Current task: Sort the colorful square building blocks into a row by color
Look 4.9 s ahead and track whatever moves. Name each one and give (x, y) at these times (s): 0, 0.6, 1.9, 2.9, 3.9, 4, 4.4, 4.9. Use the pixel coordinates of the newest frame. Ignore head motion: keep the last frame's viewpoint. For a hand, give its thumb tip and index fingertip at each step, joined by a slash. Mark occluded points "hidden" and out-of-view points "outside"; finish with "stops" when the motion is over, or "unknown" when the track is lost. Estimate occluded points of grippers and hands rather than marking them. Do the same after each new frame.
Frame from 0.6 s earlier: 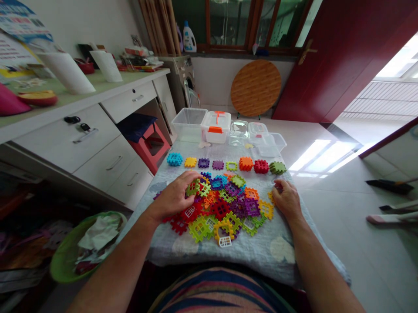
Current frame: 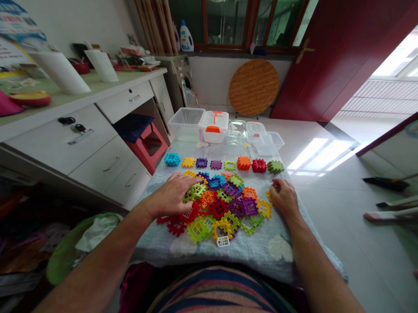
green square lattice block: (194, 192) (196, 189) (207, 184) (208, 180) (221, 188) stops
left hand: (191, 202)/(204, 183) (186, 195)/(201, 176) (202, 191)/(214, 173) (205, 187)/(216, 165) (216, 196)/(225, 175) (216, 195)/(220, 183) (218, 197)/(220, 181) (223, 196)/(224, 180)
right hand: (272, 187)/(270, 182) (273, 187)/(270, 182) (273, 187)/(270, 182) (273, 187)/(270, 183) (226, 196)/(223, 183) (227, 196)/(223, 184) (226, 196)/(221, 183) (226, 197)/(222, 180)

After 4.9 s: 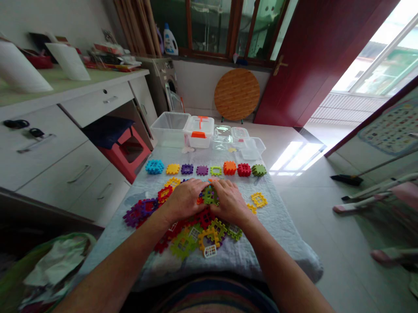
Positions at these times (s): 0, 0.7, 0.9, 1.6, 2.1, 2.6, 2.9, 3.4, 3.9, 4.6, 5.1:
green square lattice block: (210, 196) (260, 167) (260, 167) (260, 167) (259, 167) (259, 167) (259, 167) (259, 167) hidden hidden hidden
green square lattice block: (223, 185) (223, 185) (223, 185) (223, 185) (224, 183) (238, 184) (237, 184) (244, 182) (261, 166) stops
left hand: (209, 203)/(211, 186) (167, 190)/(164, 186) (169, 191)/(165, 187) (170, 191)/(168, 188) (178, 189)/(176, 185) (169, 190)/(165, 187) (162, 190)/(162, 189) (154, 188)/(155, 187) (158, 190)/(158, 191) (158, 192)/(158, 191) (151, 188)/(153, 189)
right hand: (212, 204)/(208, 186) (263, 173)/(258, 164) (262, 175)/(258, 165) (248, 178)/(244, 168) (229, 189)/(227, 190) (245, 183)/(242, 179) (240, 190)/(238, 181) (247, 189)/(242, 176) (267, 171)/(262, 162) (264, 170)/(263, 157) (223, 197)/(218, 188)

